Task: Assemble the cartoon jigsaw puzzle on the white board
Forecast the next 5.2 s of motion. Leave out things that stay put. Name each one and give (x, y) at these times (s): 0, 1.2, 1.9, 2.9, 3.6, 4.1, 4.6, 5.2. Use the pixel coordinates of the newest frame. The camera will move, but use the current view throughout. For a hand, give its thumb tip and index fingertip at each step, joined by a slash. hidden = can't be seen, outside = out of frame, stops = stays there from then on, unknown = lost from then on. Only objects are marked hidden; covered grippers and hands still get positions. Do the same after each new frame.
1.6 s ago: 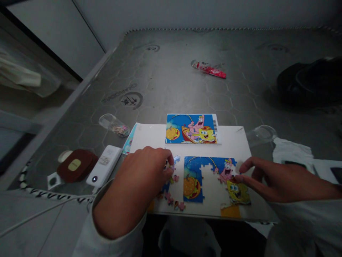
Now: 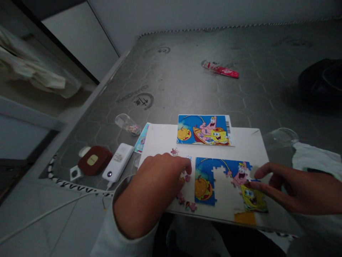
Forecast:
pink jigsaw piece: (193, 207) (193, 207) hidden hidden hidden hidden hidden (235, 183)
left hand: (178, 175)/(185, 177) (181, 175)/(181, 177) (188, 194)/(193, 199) (187, 187)/(191, 192) (187, 183)/(191, 185) (188, 186)/(193, 192) (188, 187)/(195, 193) (226, 181)/(231, 184)
right hand: (260, 176)/(255, 180) (260, 176)/(255, 181) (260, 180)/(259, 180) (253, 174)/(258, 182) (255, 171)/(260, 182) (256, 170)/(260, 182) (254, 175)/(260, 182) (241, 187)/(239, 188)

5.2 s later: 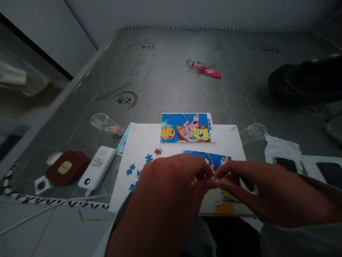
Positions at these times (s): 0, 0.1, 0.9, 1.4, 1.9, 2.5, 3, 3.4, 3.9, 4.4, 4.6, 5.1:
pink jigsaw piece: (215, 178) (218, 177) (220, 176) hidden hidden hidden (210, 171) stops
left hand: (206, 177)/(209, 180) (209, 176)/(210, 177) (214, 184)/(221, 176) (214, 181)/(217, 183) (215, 181)/(218, 184) (217, 183)/(218, 184) (205, 170)/(209, 171) (206, 168)/(208, 166) (204, 171)/(203, 166) (212, 173)/(208, 171) (211, 173)/(207, 171) (209, 172)/(205, 169)
right hand: (220, 181)/(218, 182) (219, 184)/(216, 185) (227, 171)/(224, 183) (227, 173)/(232, 178) (227, 175)/(233, 179) (225, 174)/(232, 178) (225, 173)/(232, 177) (220, 171)/(228, 176) (219, 171)/(225, 173) stops

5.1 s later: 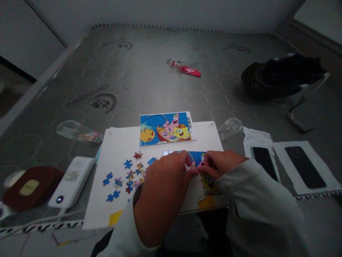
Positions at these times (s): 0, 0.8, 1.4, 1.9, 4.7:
left hand: (191, 170)/(187, 167) (191, 170)/(192, 168) (186, 177)/(189, 172) (183, 176)/(187, 181) (138, 197)/(141, 196)
right hand: (200, 168)/(206, 168) (199, 169)/(207, 168) (199, 168)/(206, 168) (198, 168)/(206, 169) (197, 169)/(214, 170)

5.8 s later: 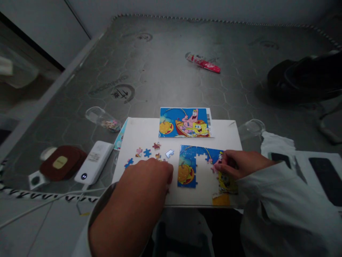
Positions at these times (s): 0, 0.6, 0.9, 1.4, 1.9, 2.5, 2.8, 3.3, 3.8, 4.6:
left hand: (161, 181)/(165, 185) (169, 185)/(170, 189) (174, 184)/(179, 187) (171, 187)/(176, 192) (166, 185)/(173, 185) (169, 181)/(175, 186) (171, 181)/(173, 178) (195, 172)/(206, 179) (203, 164)/(209, 170) (201, 168)/(208, 154)
right hand: (216, 164)/(227, 169) (214, 165)/(227, 169) (214, 165)/(228, 169) (214, 165)/(228, 168) (214, 165)/(226, 169) (215, 165)/(226, 168) (216, 165)/(226, 169) (216, 164)/(225, 168) (215, 164)/(222, 165) (214, 163)/(215, 166)

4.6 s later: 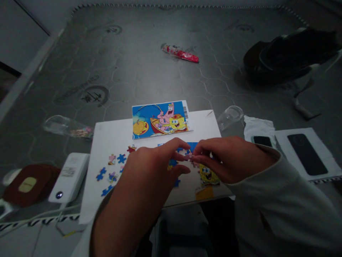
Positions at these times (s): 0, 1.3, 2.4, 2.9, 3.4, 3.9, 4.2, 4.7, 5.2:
left hand: (180, 166)/(186, 149) (188, 158)/(181, 171) (190, 164)/(187, 160) (190, 162)/(188, 159) (187, 160)/(185, 159) (183, 153)/(181, 158) (184, 154)/(182, 158) (170, 151)/(166, 154) (160, 151)/(157, 153)
right hand: (192, 158)/(195, 161) (198, 157)/(202, 154) (197, 157)/(200, 155) (196, 155)/(201, 155) (193, 158)/(201, 157) (199, 159)/(199, 157) (200, 158)/(205, 156) (198, 155)/(203, 154) (195, 156)/(197, 155)

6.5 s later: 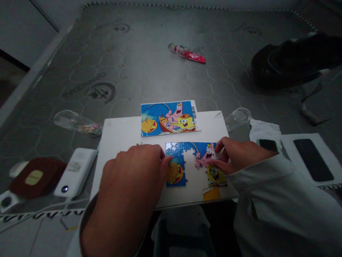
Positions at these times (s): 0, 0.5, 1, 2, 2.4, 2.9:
left hand: (164, 159)/(156, 166) (161, 163)/(157, 168) (160, 160)/(158, 166) (167, 159)/(161, 161) (168, 162)/(162, 162) (127, 172)/(131, 163)
right hand: (209, 160)/(218, 152) (208, 159)/(215, 150) (208, 157)/(213, 149) (209, 162)/(210, 156) (210, 161)/(210, 155) (210, 152)/(215, 154)

